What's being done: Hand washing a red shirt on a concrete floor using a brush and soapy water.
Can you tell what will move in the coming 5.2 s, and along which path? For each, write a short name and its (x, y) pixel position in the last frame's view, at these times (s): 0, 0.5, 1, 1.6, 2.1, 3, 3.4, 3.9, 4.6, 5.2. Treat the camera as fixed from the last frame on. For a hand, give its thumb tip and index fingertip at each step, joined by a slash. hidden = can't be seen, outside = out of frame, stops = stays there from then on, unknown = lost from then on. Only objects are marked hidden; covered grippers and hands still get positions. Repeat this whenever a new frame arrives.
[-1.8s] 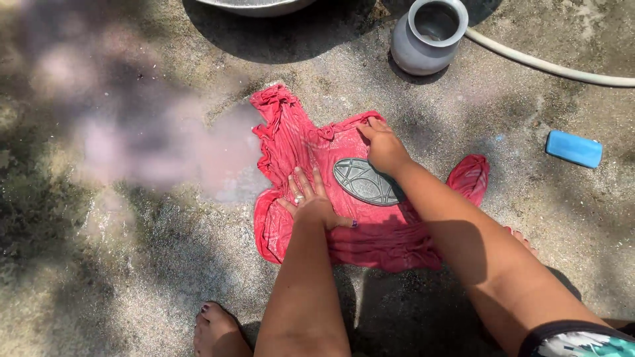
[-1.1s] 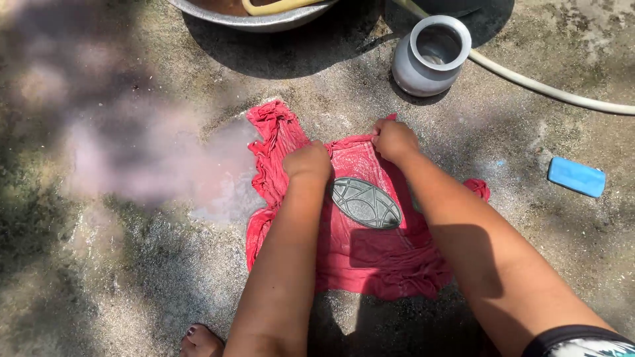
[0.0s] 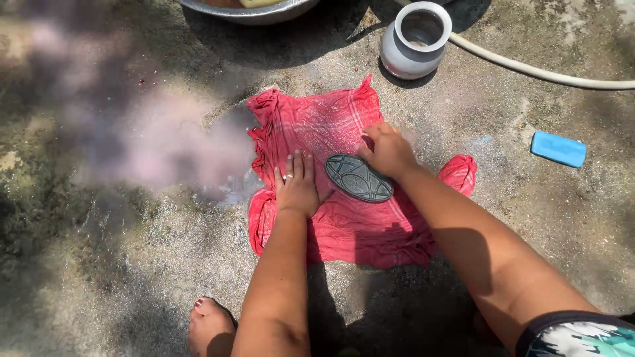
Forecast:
red shirt: (337, 193) (338, 174) (338, 190) (333, 185) (332, 189) (336, 202) (336, 200) (334, 204) (333, 199) (340, 201)
grey oval scrub brush with green bristles: (359, 178) (351, 184) (340, 130) (349, 180) (352, 184) (336, 157) (336, 148) (326, 149) (363, 199) (362, 152)
left hand: (330, 187)/(307, 150) (332, 207)/(307, 158) (342, 229)/(308, 171) (343, 226)/(309, 172) (343, 230)/(310, 174) (339, 228)/(308, 172) (337, 229)/(303, 169) (335, 229)/(302, 168) (333, 228)/(305, 168) (334, 229)/(308, 169)
right hand: (357, 148)/(365, 131) (332, 203)/(331, 167) (323, 151)/(325, 120) (339, 208)/(329, 177) (344, 213)/(332, 183) (323, 180)/(321, 151) (323, 169)/(323, 141) (311, 172)/(311, 143) (355, 217)/(344, 189) (352, 176)/(351, 147)

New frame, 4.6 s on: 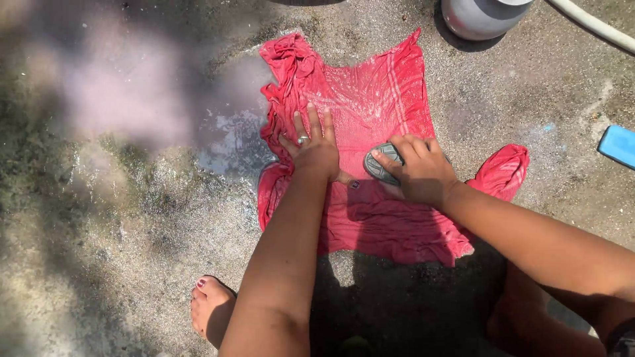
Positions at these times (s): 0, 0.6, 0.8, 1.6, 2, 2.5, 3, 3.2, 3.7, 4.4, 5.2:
red shirt: (357, 154) (365, 156) (366, 160) (366, 159) (368, 163) (365, 158) (368, 161) (367, 158) (354, 155) (374, 167) (401, 149)
grey oval scrub brush with green bristles: (399, 166) (405, 103) (395, 109) (366, 98) (371, 110) (367, 103) (368, 94) (376, 92) (392, 129) (430, 93) (393, 146)
left hand: (354, 188)/(324, 110) (355, 189)/(328, 112) (356, 190)/(327, 113) (359, 188)/(329, 111) (365, 190)/(334, 112) (361, 189)/(331, 114) (363, 188)/(334, 109) (361, 188)/(331, 110) (337, 124)/(316, 106) (358, 81)/(357, 78) (368, 169)/(333, 134)
right hand: (381, 178)/(373, 144) (383, 127)/(387, 88) (375, 134)/(375, 95) (340, 115)/(347, 78) (345, 127)/(351, 90) (337, 118)/(347, 83) (343, 108)/(354, 70) (362, 91)/(378, 59) (384, 109)/(392, 105) (412, 92)/(460, 67) (366, 169)/(361, 131)

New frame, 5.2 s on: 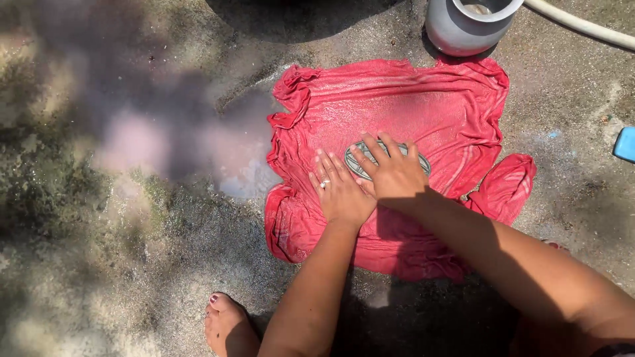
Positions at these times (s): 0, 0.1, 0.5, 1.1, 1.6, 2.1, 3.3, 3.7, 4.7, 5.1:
red shirt: (397, 164) (395, 165) (390, 152) (397, 158) (398, 160) (393, 164) (398, 153) (393, 154) (395, 143) (399, 145)
grey oval scrub brush with green bristles: (387, 162) (384, 152) (394, 180) (379, 159) (369, 141) (368, 141) (388, 184) (372, 162) (385, 174) (368, 151)
left hand: (366, 184)/(329, 152) (387, 193)/(327, 152) (368, 200)/(314, 151) (370, 207)/(315, 154) (369, 208)/(319, 154) (370, 209)/(319, 156) (361, 203)/(318, 150) (369, 206)/(321, 148) (372, 204)/(325, 145) (370, 205)/(335, 149)
right hand: (362, 185)/(354, 149) (360, 172)/(355, 138) (369, 200)/(359, 167) (363, 183)/(356, 148) (347, 160)/(342, 126) (345, 161)/(341, 128) (365, 204)/(352, 170) (356, 186)/(348, 153) (365, 192)/(355, 156) (350, 175)/(345, 139)

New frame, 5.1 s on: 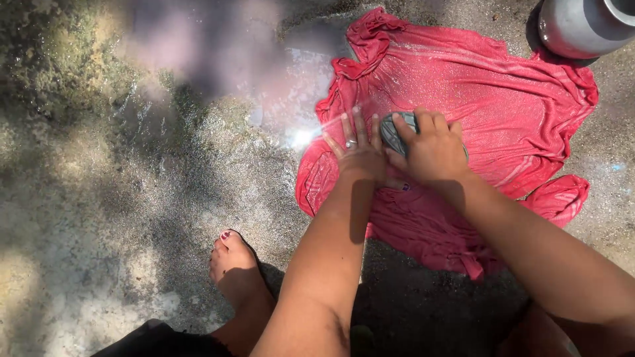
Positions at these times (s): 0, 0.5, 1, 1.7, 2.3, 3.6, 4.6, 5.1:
red shirt: (451, 139) (448, 131) (444, 129) (445, 142) (450, 139) (455, 140) (445, 111) (438, 101)
grey oval scrub brush with green bristles: (417, 136) (426, 160) (430, 158) (416, 97) (431, 133) (423, 88) (445, 166) (461, 167)
left hand: (400, 191)/(381, 123) (402, 191)/(374, 115) (402, 188)/(370, 112) (401, 187)/(368, 112) (401, 186)/(370, 110) (409, 188)/(376, 106) (399, 152)/(383, 107) (378, 136)/(375, 130)
right hand: (389, 155)/(397, 116) (399, 171)/(404, 130) (404, 170)/(407, 129) (394, 116)/(408, 77) (410, 156)/(415, 117) (394, 103)/(409, 62) (417, 184)/(428, 144) (440, 163)/(492, 121)

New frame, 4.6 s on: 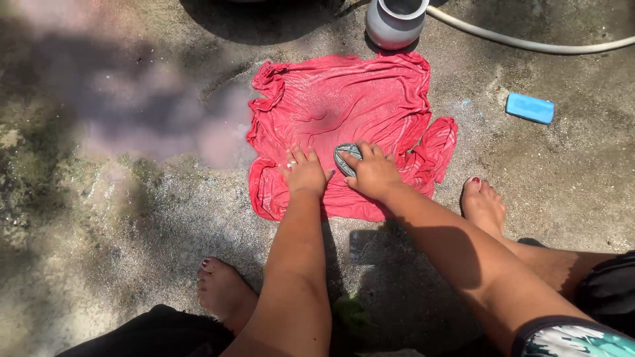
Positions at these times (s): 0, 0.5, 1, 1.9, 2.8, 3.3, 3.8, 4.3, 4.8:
red shirt: (347, 134) (337, 127) (343, 127) (345, 146) (350, 143) (356, 153) (355, 168) (357, 170) (352, 166)
grey oval scrub brush with green bristles: (357, 162) (371, 161) (347, 166) (423, 144) (383, 192) (344, 149) (327, 180) stops
left hand: (332, 173)/(307, 146) (311, 166)/(308, 164) (319, 150)/(310, 149) (373, 187)/(358, 179) (327, 206)/(307, 201) (298, 159)/(290, 157) (292, 128)/(269, 122) (265, 113)/(266, 117) (250, 98)/(246, 99)
right hand: (348, 184)/(342, 154) (358, 165)/(378, 128) (334, 162)/(339, 148) (405, 163)/(427, 137) (364, 194)/(370, 180) (333, 163)/(340, 131) (342, 101)/(353, 85) (370, 91)/(372, 93) (364, 113)/(372, 90)

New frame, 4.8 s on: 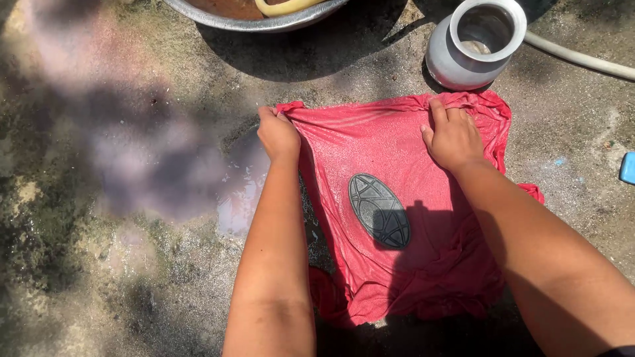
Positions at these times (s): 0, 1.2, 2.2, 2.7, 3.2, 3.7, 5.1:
red shirt: (407, 198) (411, 174) (406, 185) (419, 199) (399, 198) (402, 205) (398, 194)
grey oval scrub brush with green bristles: (379, 211) (391, 184) (369, 187) (351, 156) (339, 145) (355, 178) (379, 226)
left hand: (280, 113)/(275, 113) (327, 197)/(323, 200) (345, 236)/(302, 197) (366, 258)/(313, 196) (369, 247)/(318, 205) (365, 239)/(314, 206) (364, 248)/(314, 201)
right hand: (424, 128)/(436, 99) (380, 208)/(359, 168) (370, 214)/(354, 176) (329, 178)/(329, 153) (325, 170)/(323, 144) (341, 202)/(336, 176) (372, 251)/(354, 217)

